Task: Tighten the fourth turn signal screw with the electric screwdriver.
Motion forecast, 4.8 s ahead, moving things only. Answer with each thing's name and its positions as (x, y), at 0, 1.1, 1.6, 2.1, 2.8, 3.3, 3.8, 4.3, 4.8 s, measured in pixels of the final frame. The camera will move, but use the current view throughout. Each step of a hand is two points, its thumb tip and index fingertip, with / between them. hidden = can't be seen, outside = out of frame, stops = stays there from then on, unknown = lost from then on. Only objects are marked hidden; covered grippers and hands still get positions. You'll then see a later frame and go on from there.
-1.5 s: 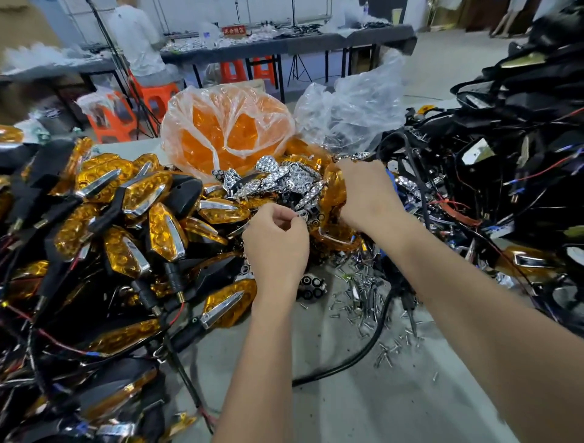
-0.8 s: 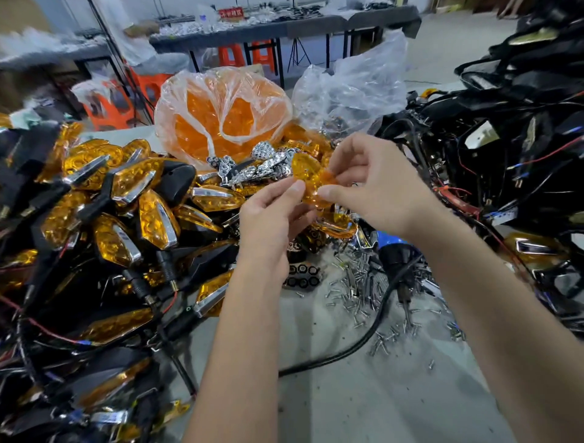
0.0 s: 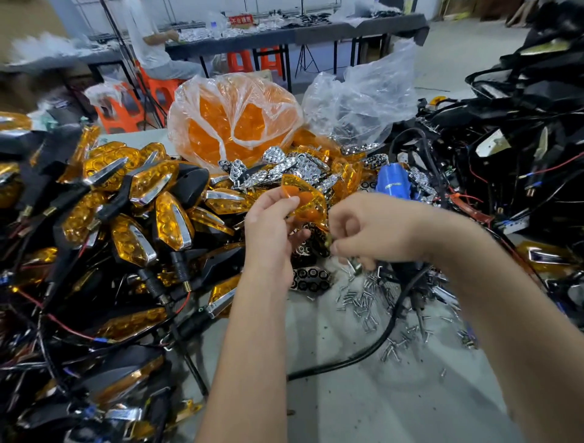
amber turn signal lens: (308, 206) (301, 196) (294, 197) (289, 194) (301, 187) (297, 190) (302, 191) (302, 191) (307, 194)
chrome trim strip: hidden (313, 199) (304, 199) (301, 195) (303, 191) (298, 192) (301, 192) (302, 193) (305, 194)
left hand: (296, 202)/(297, 192) (299, 198)/(301, 186) (296, 191)/(296, 191) (288, 188)/(286, 185) (307, 192)/(298, 186) (308, 194)/(299, 185) (313, 197)/(302, 190) (314, 197)/(301, 188) (318, 200)/(308, 186)
right hand: (333, 248)/(343, 246) (312, 192)/(320, 200) (303, 211)/(307, 193) (307, 205)/(308, 201) (308, 209)/(312, 204) (305, 215)/(306, 197) (306, 215)/(307, 204) (310, 217)/(308, 206) (314, 215)/(309, 207)

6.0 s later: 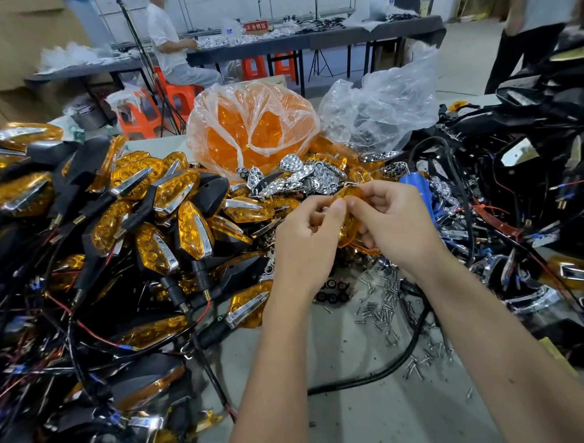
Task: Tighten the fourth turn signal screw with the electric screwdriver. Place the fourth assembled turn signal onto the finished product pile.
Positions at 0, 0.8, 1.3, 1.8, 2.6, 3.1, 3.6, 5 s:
amber turn signal lens: (347, 216) (339, 217) (342, 221) (346, 223) (368, 327) (365, 302) stops
left hand: (338, 199)/(347, 216) (331, 208)/(335, 212) (332, 211)/(335, 220) (341, 211)/(339, 231) (326, 284)/(340, 263) (334, 226)/(349, 223) (456, 190)/(475, 182) (506, 92)/(568, 109)
right hand: (345, 195)/(345, 202) (339, 213)/(349, 217) (343, 218)/(350, 221) (347, 221)/(345, 213) (350, 299)/(350, 292) (361, 251)/(355, 241) (494, 168)/(492, 173) outside

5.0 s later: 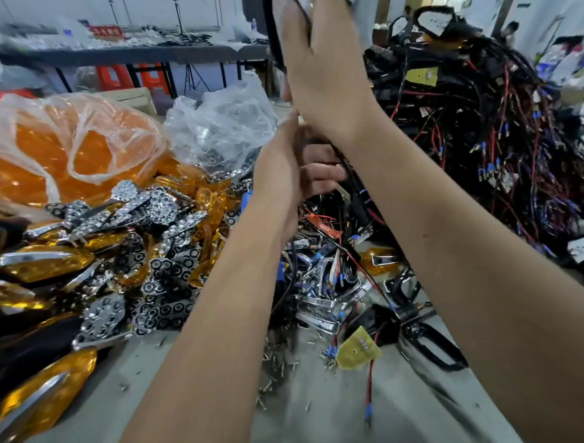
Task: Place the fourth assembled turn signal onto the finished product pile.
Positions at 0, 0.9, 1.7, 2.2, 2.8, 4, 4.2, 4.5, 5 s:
black wired turn signal base with white LED board: (285, 32) (187, 245) (169, 264) (170, 259) (159, 257) (185, 268) (192, 274) (200, 275) (179, 272)
left hand: (293, 117)/(335, 133) (180, 236)/(200, 231) (163, 274)/(191, 247) (166, 269)/(173, 245) (152, 289)/(152, 246) (161, 276)/(173, 245) (192, 272)/(209, 247) (194, 259)/(210, 252) (172, 256)/(196, 242)
right hand: (295, 20)/(295, 37) (183, 229)/(174, 231) (172, 243)/(169, 241) (165, 224)/(175, 232) (159, 225)/(166, 227) (181, 242)/(184, 243) (187, 244)/(186, 247) (192, 247)/(191, 251) (180, 245)/(175, 242)

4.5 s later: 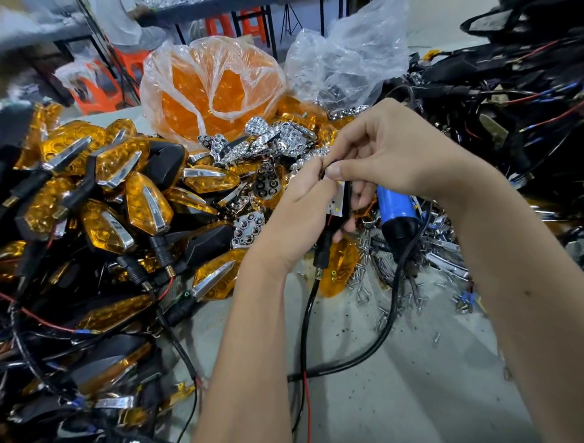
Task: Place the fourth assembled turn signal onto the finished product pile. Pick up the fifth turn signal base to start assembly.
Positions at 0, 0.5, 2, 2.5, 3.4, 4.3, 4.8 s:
black wired turn signal base with white LED board: (336, 199) (315, 195) (295, 196) (293, 198) (288, 187) (281, 162) (286, 164)
chrome multi-hole reflector: hidden hidden (289, 175) (289, 187) (289, 182) (280, 158) (285, 160)
left hand: (334, 182)/(345, 179) (311, 179)/(331, 168) (277, 180)/(293, 171) (283, 177)/(305, 170) (283, 168)/(308, 154) (262, 144)/(288, 130) (273, 149)/(284, 167)
right hand: (330, 171)/(330, 175) (318, 170)/(314, 166) (283, 176)/(285, 150) (278, 190)/(282, 174) (286, 190)/(287, 153) (290, 165)/(302, 178) (289, 165)/(303, 173)

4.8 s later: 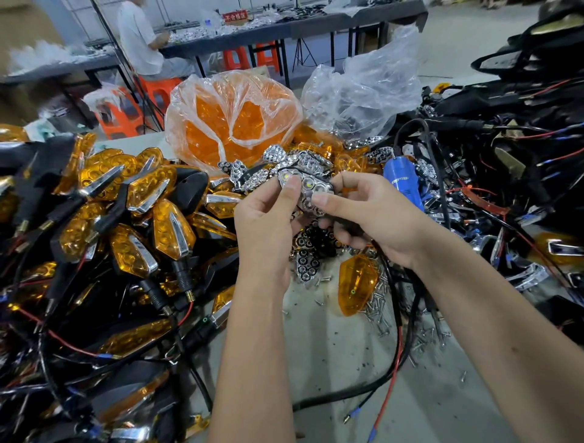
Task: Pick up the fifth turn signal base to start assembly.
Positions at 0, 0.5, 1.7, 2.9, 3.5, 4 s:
black wired turn signal base with white LED board: (308, 195) (311, 210) (315, 204) (313, 200) (314, 204) (314, 209)
chrome multi-hole reflector: (308, 191) (319, 206) (348, 197) (353, 190) (353, 191) (347, 197)
left hand: (296, 179)/(307, 197) (319, 181)/(300, 197) (295, 176)/(309, 174) (298, 181)/(304, 168) (306, 190)/(306, 181) (302, 195)/(302, 188)
right hand: (312, 196)/(324, 203) (309, 227)/(320, 201) (312, 208)/(320, 213) (313, 194)/(327, 208) (312, 198)/(331, 210) (309, 206)/(327, 218)

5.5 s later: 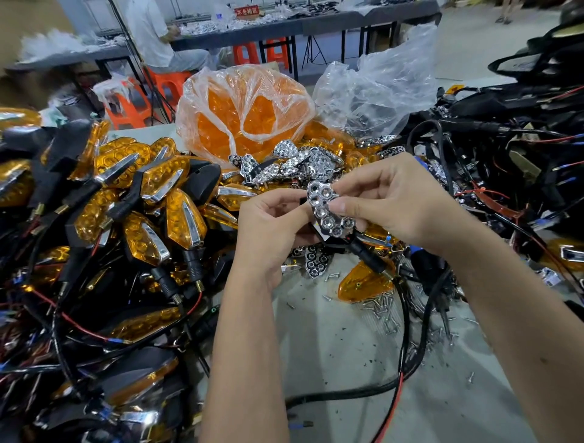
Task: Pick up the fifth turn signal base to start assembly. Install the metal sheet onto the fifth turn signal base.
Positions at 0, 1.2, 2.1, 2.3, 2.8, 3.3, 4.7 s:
black wired turn signal base with white LED board: (327, 219) (323, 204) (336, 181) (334, 186) (331, 192) (320, 194) (333, 216)
chrome multi-hole reflector: (328, 210) (322, 201) (336, 179) (334, 184) (330, 197) (337, 185) (340, 183)
left hand: (319, 206)/(313, 199) (309, 193)/(308, 186) (274, 170)/(307, 170) (318, 176)/(319, 171) (317, 188)/(316, 179) (331, 184)/(331, 179) (309, 188)/(340, 205)
right hand: (332, 208)/(331, 197) (327, 202)/(321, 162) (347, 188)/(334, 170) (343, 191)/(336, 174) (338, 181)/(333, 194) (331, 168)/(329, 194) (360, 185)/(348, 185)

